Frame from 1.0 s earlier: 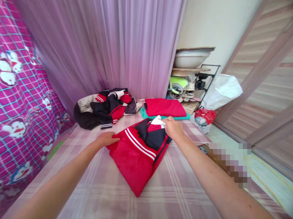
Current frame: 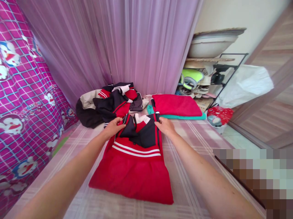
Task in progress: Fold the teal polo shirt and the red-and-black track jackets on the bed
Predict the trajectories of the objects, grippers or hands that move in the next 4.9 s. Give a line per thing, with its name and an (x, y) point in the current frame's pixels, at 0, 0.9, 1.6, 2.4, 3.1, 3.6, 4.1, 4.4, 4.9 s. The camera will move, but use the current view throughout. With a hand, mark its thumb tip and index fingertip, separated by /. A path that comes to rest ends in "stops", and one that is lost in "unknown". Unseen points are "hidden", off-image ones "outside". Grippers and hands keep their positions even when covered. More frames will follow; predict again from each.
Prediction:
folded red-and-black track jacket: (135, 159) (136, 145) (134, 142) (136, 144) (139, 155) stops
left hand: (126, 124)/(124, 123) (117, 144)/(117, 147) (111, 143)/(111, 148) (113, 155)/(111, 158) (134, 158)/(132, 145) (136, 159)/(131, 145) (136, 158)/(132, 146) (142, 158)/(141, 147) (126, 156)/(128, 148)
right hand: (155, 122)/(156, 123) (157, 145)/(157, 148) (158, 144)/(160, 139) (162, 152)/(163, 150) (147, 160)/(149, 147) (142, 159)/(143, 146) (150, 160)/(150, 148) stops

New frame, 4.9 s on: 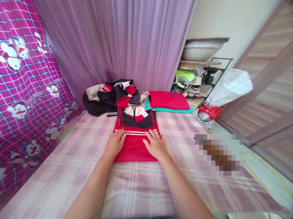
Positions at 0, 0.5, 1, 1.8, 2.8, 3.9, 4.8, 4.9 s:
folded red-and-black track jacket: (136, 136) (136, 136) (136, 136) (136, 136) (137, 142) (137, 145) (138, 147) (138, 147)
left hand: (126, 135)/(127, 132) (125, 136)/(126, 132) (125, 136)/(126, 130) (125, 136)/(125, 130) (126, 109)/(125, 110) (128, 110)/(128, 108) (127, 124)/(129, 120) (127, 124)/(129, 120)
right hand: (144, 140)/(145, 132) (144, 140)/(145, 133) (145, 140)/(145, 133) (150, 137)/(152, 132) (145, 109)/(145, 111) (146, 110)/(145, 111) (137, 120)/(135, 116) (139, 119)/(139, 114)

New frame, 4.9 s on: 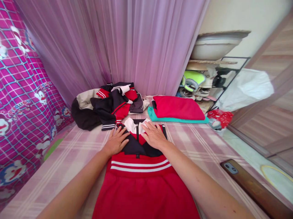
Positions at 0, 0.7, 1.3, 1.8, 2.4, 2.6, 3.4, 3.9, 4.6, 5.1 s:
left hand: (128, 139)/(130, 134) (126, 137)/(128, 132) (114, 162)/(114, 160) (115, 157)/(114, 150) (137, 168)/(136, 153) (138, 168)/(138, 153) (113, 177)/(118, 163) (132, 200)/(135, 182) (123, 196)/(130, 188) (125, 194)/(131, 186)
right hand: (143, 133)/(142, 126) (159, 137)/(159, 130) (168, 161)/(170, 163) (170, 155)/(168, 149) (155, 169)/(152, 155) (156, 172)/(152, 157) (161, 180)/(158, 164) (162, 179)/(158, 165) (167, 187)/(160, 172) (168, 184)/(162, 171)

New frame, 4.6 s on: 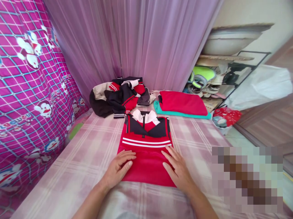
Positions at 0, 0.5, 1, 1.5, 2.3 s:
left hand: (132, 162)/(137, 159) (133, 161)/(137, 158) (136, 165)/(139, 159) (142, 160)/(142, 154) (126, 156)/(129, 150)
right hand: (165, 163)/(160, 153) (166, 161)/(162, 152) (165, 159)/(161, 151) (146, 161)/(145, 149) (163, 155)/(162, 145)

